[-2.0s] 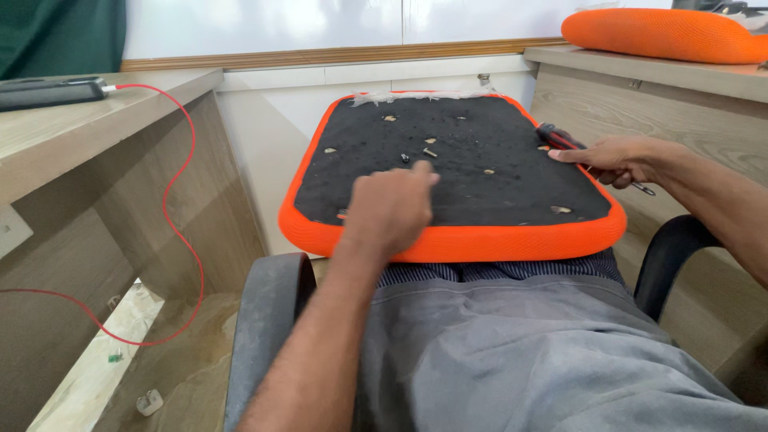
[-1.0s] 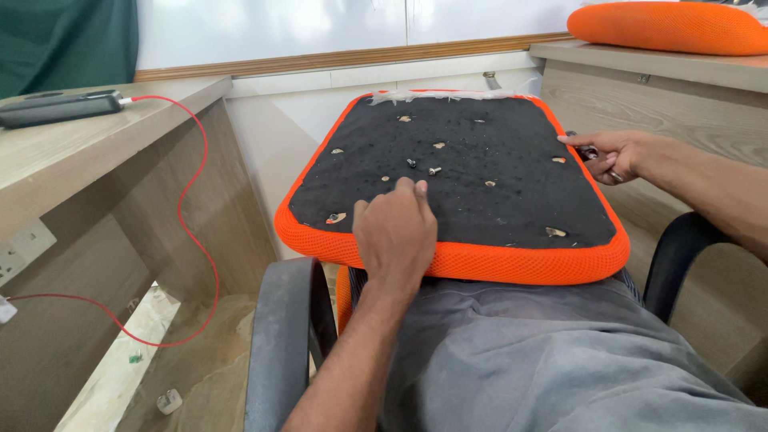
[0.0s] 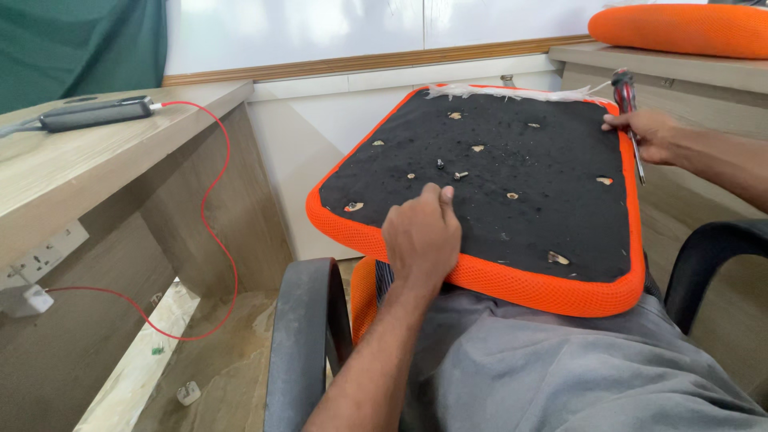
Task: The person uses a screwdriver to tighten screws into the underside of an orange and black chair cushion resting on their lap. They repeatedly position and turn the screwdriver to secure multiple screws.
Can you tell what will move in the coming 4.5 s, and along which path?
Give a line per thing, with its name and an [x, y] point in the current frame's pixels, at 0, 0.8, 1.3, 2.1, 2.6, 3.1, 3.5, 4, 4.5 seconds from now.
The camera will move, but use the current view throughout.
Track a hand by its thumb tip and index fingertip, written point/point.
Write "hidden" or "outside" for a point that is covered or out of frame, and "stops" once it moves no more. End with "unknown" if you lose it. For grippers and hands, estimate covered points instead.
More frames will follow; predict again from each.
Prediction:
orange and black chair cushion: [486, 186] [481, 196] [467, 199] [472, 202] stops
red and black screwdriver: [629, 120] [676, 155] [663, 153] [574, 177] [576, 181] [575, 179] [575, 181] [594, 125] [617, 122]
left hand: [448, 187]/[440, 211] [399, 172]/[390, 188] [391, 176]/[381, 185] [534, 214]/[506, 203] [550, 228]/[538, 220] [540, 237]/[561, 234] [545, 230]/[553, 228] [558, 252]/[552, 232] [560, 249]/[555, 232]
right hand: [601, 116]/[601, 123] [649, 166]/[653, 167] [640, 166]/[638, 164] [554, 185]/[571, 183] [558, 190]/[573, 185] [562, 193]/[570, 179] [563, 196]/[570, 180] [592, 112]/[573, 119] [616, 102]/[604, 106]

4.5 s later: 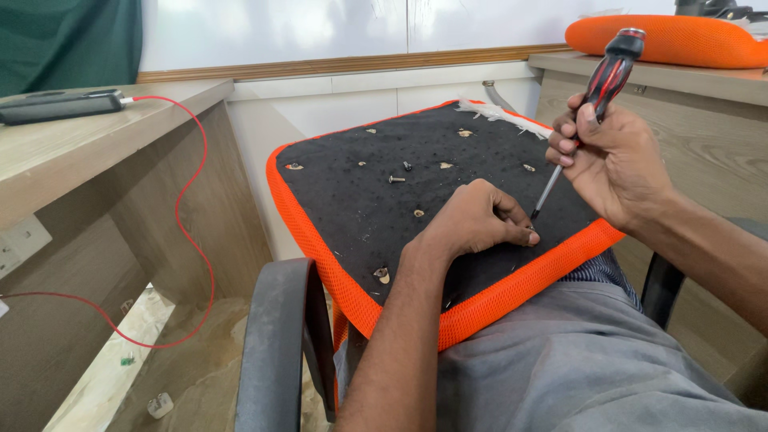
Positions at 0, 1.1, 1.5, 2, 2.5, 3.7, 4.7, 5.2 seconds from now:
red and black screwdriver: [586, 122] [588, 127] [585, 125] [572, 124] [561, 125] [560, 124] [557, 124] [582, 135]
right hand: [584, 103]/[573, 107] [576, 121]/[570, 115] [583, 114]/[563, 112] [571, 138]/[541, 114] [563, 145]/[536, 121] [558, 147]/[536, 126] [546, 149]/[540, 136] [558, 145]/[540, 145]

